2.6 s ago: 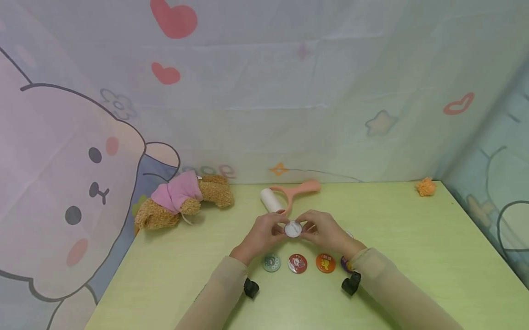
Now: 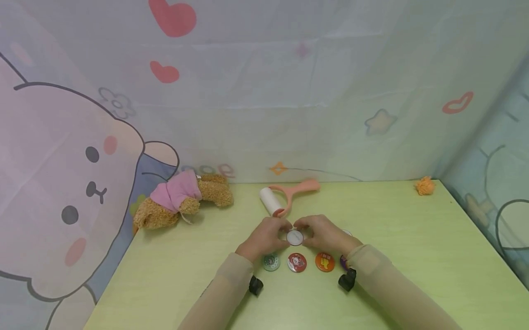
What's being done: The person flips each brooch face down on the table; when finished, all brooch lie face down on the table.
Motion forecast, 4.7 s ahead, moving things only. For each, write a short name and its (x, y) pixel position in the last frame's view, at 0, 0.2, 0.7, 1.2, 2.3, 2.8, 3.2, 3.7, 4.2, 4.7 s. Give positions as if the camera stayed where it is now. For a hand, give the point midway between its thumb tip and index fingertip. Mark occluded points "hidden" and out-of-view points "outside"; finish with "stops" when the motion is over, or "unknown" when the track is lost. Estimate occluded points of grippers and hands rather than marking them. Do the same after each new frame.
left hand: (288, 232) (288, 232) (288, 233) (282, 222) (263, 232) stops
right hand: (294, 231) (294, 230) (295, 227) (295, 216) (270, 229) (267, 235) stops

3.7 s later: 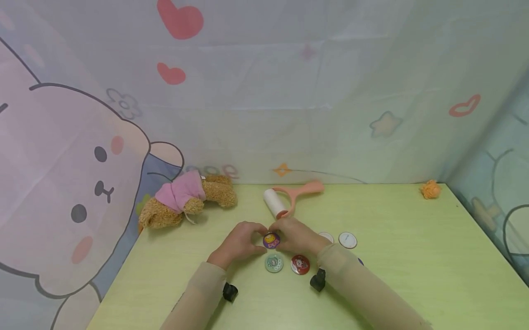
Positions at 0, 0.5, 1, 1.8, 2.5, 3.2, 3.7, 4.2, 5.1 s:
left hand: (265, 237) (266, 237) (267, 237) (267, 237) (266, 236) (266, 232) (266, 229) stops
right hand: (270, 236) (269, 236) (269, 236) (271, 235) (272, 233) (274, 233) (274, 231) (274, 229) (274, 224)

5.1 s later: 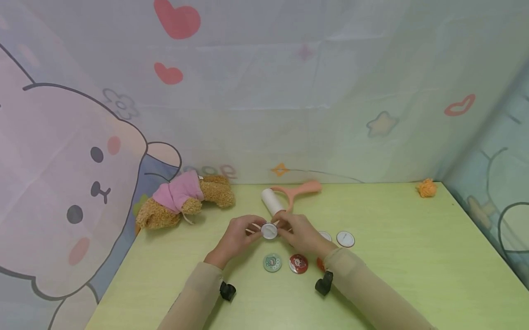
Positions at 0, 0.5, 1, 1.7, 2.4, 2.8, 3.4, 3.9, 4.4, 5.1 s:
left hand: (264, 225) (264, 228) (265, 229) (266, 230) (268, 233) (269, 234) (268, 234) (267, 234) (267, 233) (275, 227)
right hand: (272, 224) (271, 226) (271, 228) (272, 230) (271, 233) (272, 234) (273, 234) (273, 233) (278, 224) (316, 227)

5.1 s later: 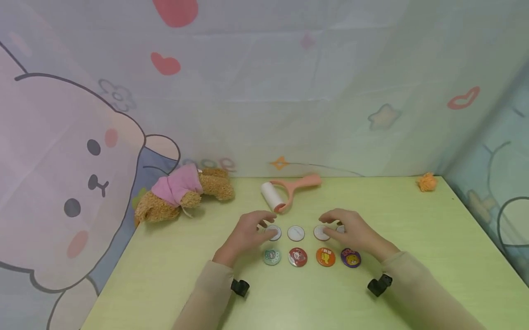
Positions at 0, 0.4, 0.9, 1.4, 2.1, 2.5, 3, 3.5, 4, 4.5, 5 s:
left hand: (274, 221) (301, 233) (322, 241) (333, 250) (339, 252) stops
right hand: (316, 221) (331, 233) (342, 242) (346, 249) stops

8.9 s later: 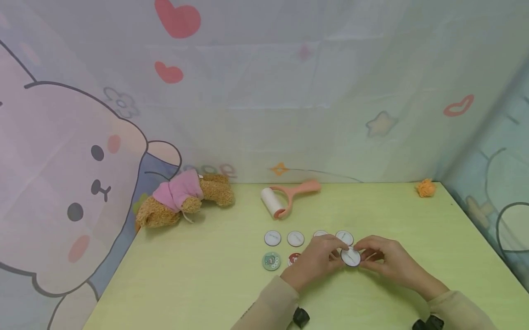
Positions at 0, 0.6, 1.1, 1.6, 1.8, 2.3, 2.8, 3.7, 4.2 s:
left hand: (339, 250) (340, 252) (339, 255) (338, 255) (338, 255) (338, 255) (339, 255) (330, 250) (319, 253)
right hand: (347, 252) (347, 255) (346, 255) (346, 256) (345, 256) (345, 256) (346, 255) (342, 249) (327, 251)

